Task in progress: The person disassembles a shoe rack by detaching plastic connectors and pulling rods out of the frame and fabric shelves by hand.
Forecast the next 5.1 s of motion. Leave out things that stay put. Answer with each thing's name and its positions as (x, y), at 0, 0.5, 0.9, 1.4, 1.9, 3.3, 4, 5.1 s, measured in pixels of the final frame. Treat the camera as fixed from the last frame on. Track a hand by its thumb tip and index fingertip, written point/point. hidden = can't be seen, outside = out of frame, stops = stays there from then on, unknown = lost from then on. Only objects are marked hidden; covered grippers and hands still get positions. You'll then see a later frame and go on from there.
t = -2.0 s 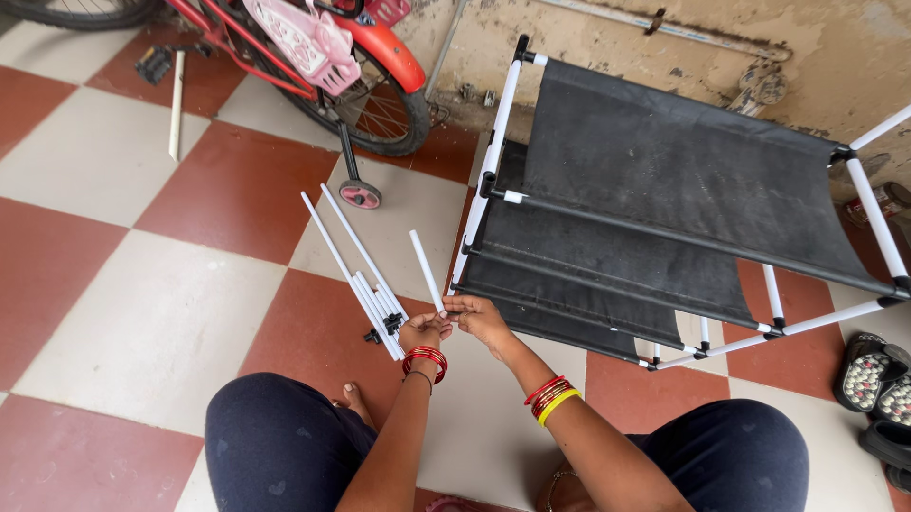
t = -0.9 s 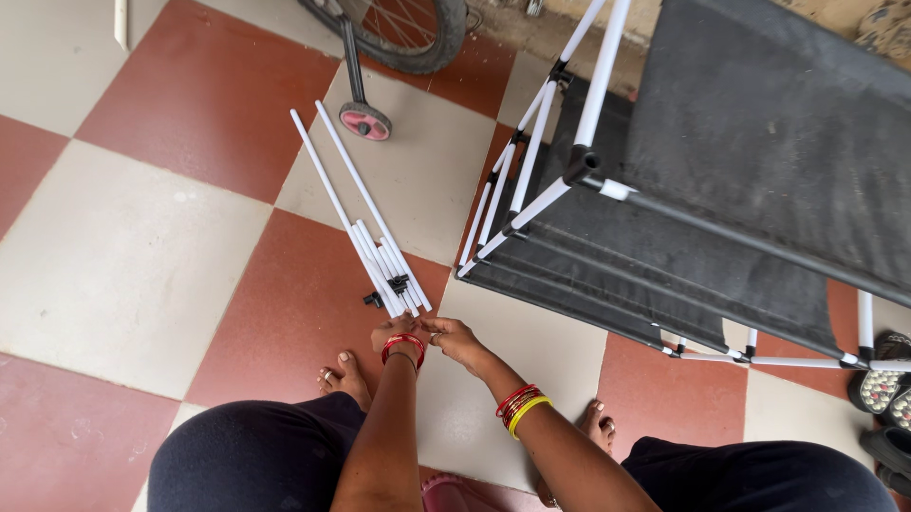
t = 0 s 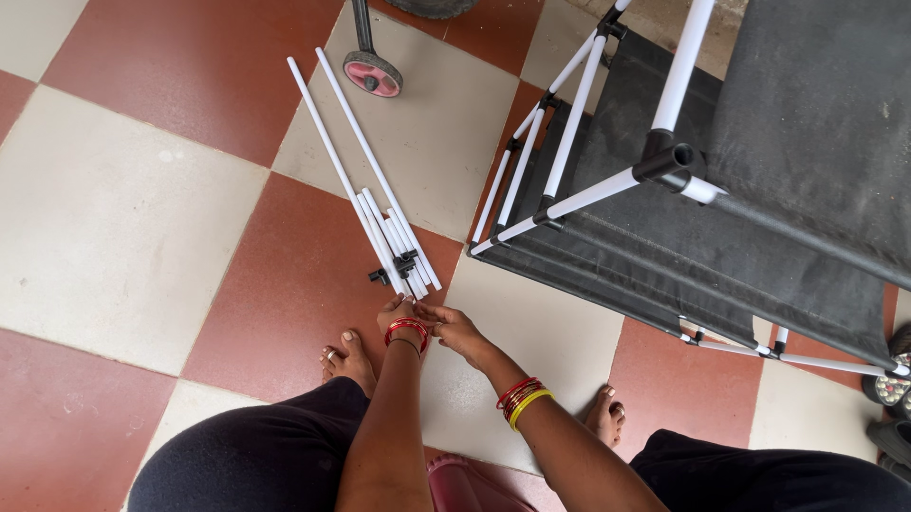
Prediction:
shoe rack with black fabric shelves: (733, 192) (733, 192) (733, 192) (733, 192) (733, 192) (705, 190) (752, 220) outside
left hand: (407, 298)/(403, 294) (422, 291)/(429, 285) (469, 283)/(476, 281) (608, 280)/(610, 270) outside (847, 319)/(895, 295) outside outside
right hand: (432, 331)/(419, 307) (449, 324)/(433, 296) (503, 313)/(488, 295) (654, 328)/(636, 301) outside outside outside outside

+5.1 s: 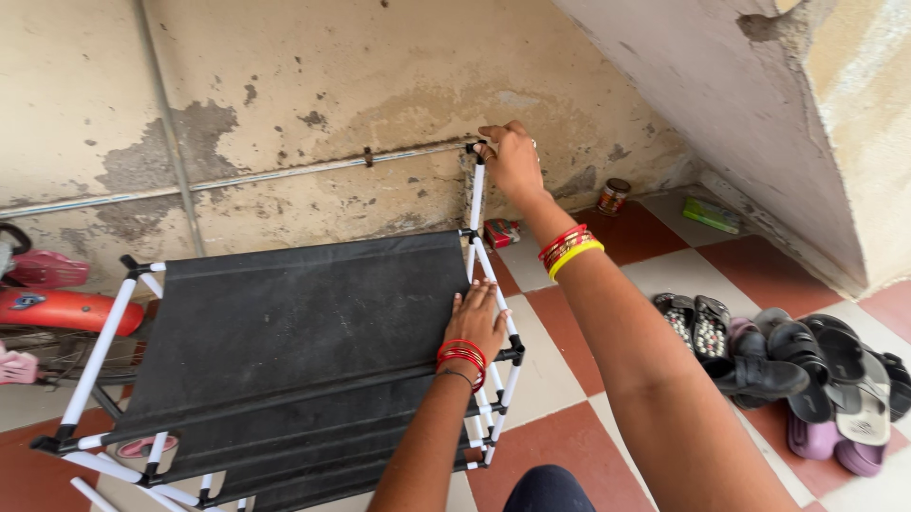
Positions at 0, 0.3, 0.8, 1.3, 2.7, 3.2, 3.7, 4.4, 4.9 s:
right hand: (477, 148)/(483, 129) (457, 145)/(472, 144) (473, 149)/(475, 142) (491, 155)/(478, 126) (475, 148)/(476, 142) (474, 147)/(489, 122) (468, 151)/(490, 147) (482, 158)/(490, 142) (484, 156)/(487, 155)

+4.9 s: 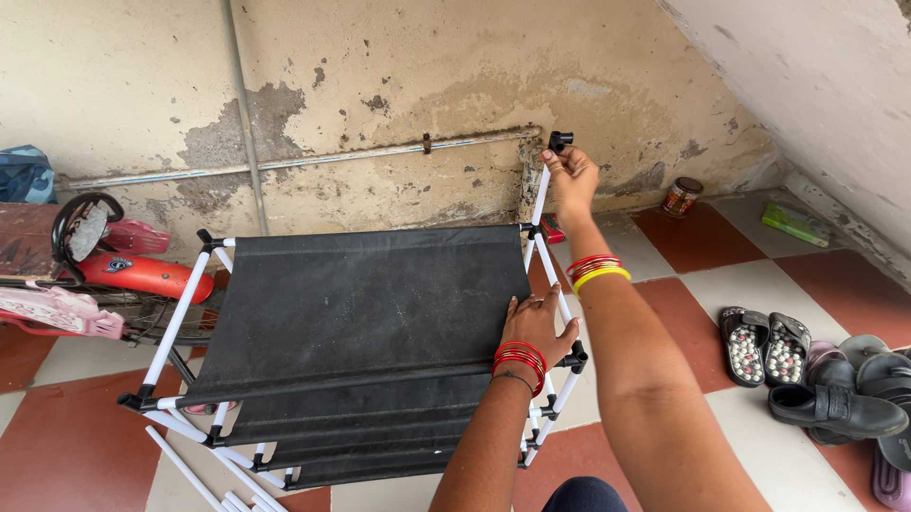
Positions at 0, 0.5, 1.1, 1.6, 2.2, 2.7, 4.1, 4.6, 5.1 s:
black plastic corner connector: (559, 141) (556, 141) (553, 144) (547, 144) (545, 141) (547, 150) (545, 139) stops
left hand: (575, 322)/(552, 282) (571, 322)/(550, 282) (572, 322)/(551, 285) (574, 321)/(552, 283) (572, 322)/(550, 284) (571, 321)/(550, 284) (560, 315)/(541, 284) (533, 160)/(530, 151) (550, 146)/(546, 130)
right hand: (546, 151)/(549, 150) (581, 116)/(583, 133) (543, 140)/(569, 137) (541, 134)/(539, 125) (546, 151)/(543, 141) (534, 136)/(567, 145) (527, 185)/(528, 179) (530, 186)/(528, 170) (521, 186)/(521, 179)

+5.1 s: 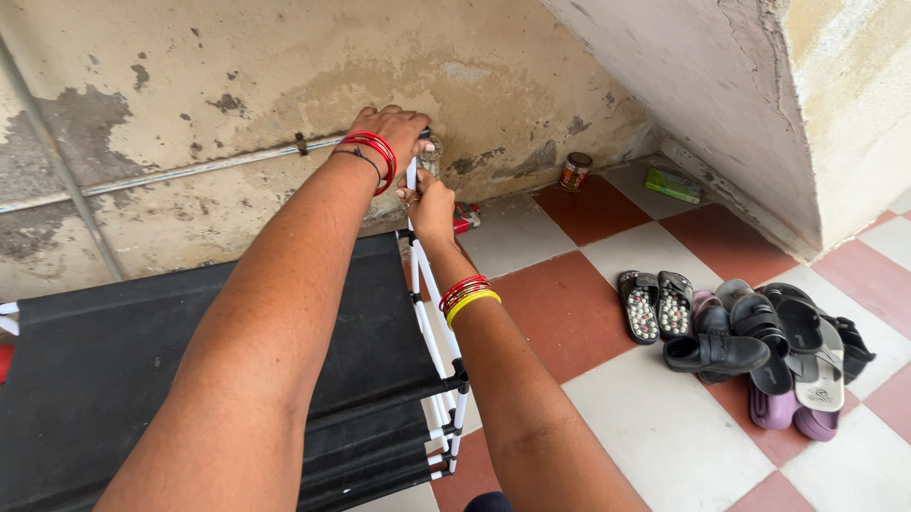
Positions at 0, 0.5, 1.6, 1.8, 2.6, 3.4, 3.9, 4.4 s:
black plastic corner connector: (423, 134) hidden (407, 140) (408, 141) (411, 144) (409, 143) (408, 142) (406, 155)
left hand: (426, 146)/(420, 128) (418, 138)/(417, 122) (409, 140)/(388, 137) (415, 135)/(384, 145) (393, 138)/(421, 124) (433, 137)/(402, 138) (417, 116)/(396, 146) (418, 151)/(418, 139)

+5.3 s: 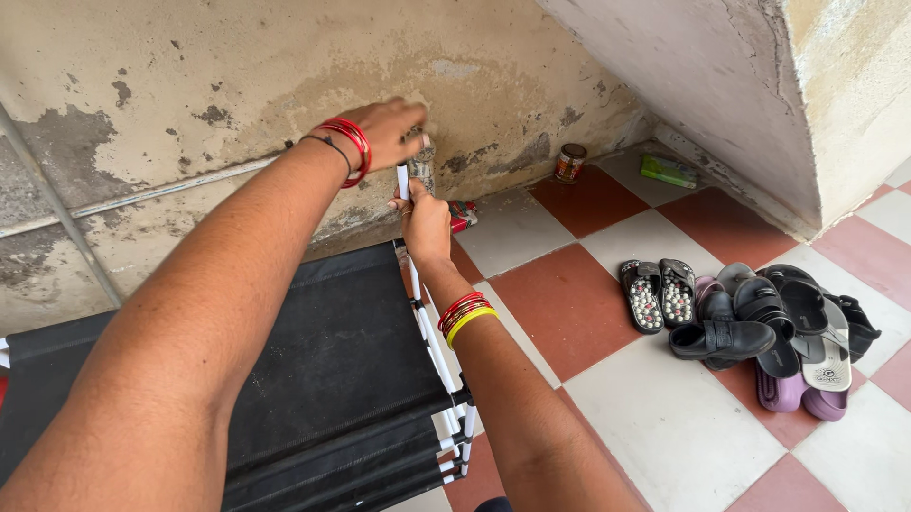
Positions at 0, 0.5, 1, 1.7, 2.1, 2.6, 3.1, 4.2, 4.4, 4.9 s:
black plastic corner connector: (408, 138) hidden hidden (405, 137) (408, 144) (393, 121) (387, 130) (272, 284) (223, 332) (106, 439)
left hand: (414, 142)/(406, 126) (409, 172)/(377, 150) (417, 145)/(386, 140) (419, 152)/(407, 120) (412, 162)/(414, 153) (413, 139)/(397, 133) (389, 148)/(389, 142) (280, 306)/(271, 296) (232, 352)/(225, 336) (109, 462)/(114, 443)
right hand: (394, 198)/(401, 194) (393, 201)/(398, 194) (389, 200)/(396, 197) (395, 197)/(403, 192) (397, 199)/(405, 191) (399, 200)/(406, 185) (396, 198)/(402, 192) (299, 310)/(304, 275) (246, 361)/(243, 329) (138, 510)/(95, 487)

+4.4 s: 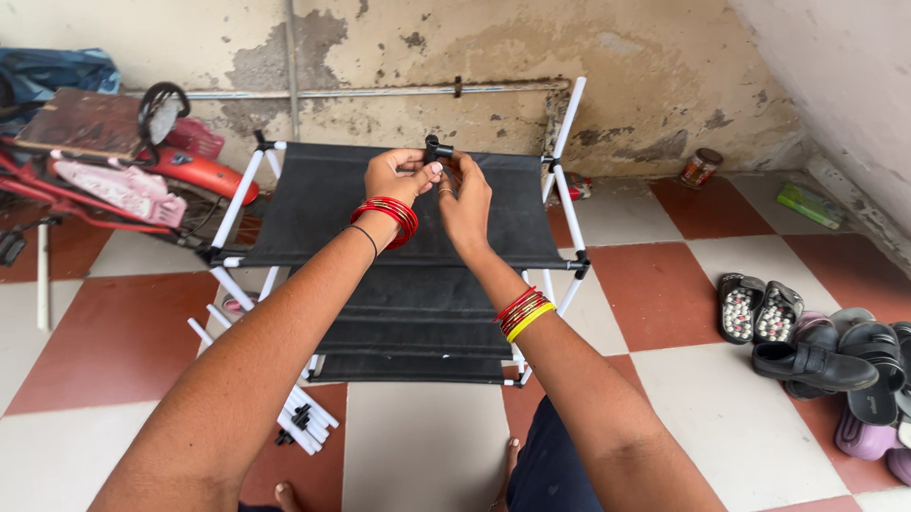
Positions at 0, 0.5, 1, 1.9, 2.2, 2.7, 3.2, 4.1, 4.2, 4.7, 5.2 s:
black plastic corner connector: (436, 151) (345, 201) (250, 277) (299, 362) (318, 368) (328, 391) (295, 406) (304, 399) (303, 397) (295, 412) (295, 412)
left hand: (437, 166)/(432, 157) (352, 208)/(354, 201) (261, 275)/(258, 261) (300, 365)/(297, 350) (310, 381)/(310, 367) (325, 390)/(327, 387) (284, 410)/(286, 409) (294, 408)/(299, 402) (297, 401)/(304, 398) (317, 352)/(323, 347) (330, 306)/(342, 302)
right hand: (443, 175)/(448, 152) (376, 228)/(365, 201) (313, 290)/(283, 258) (309, 373)/(307, 349) (322, 376)/(322, 360) (332, 400)/(334, 385) (318, 420)/(324, 412) (316, 389)/(312, 390) (314, 382)/(310, 383) (325, 342)/(318, 340) (350, 299)/(340, 297)

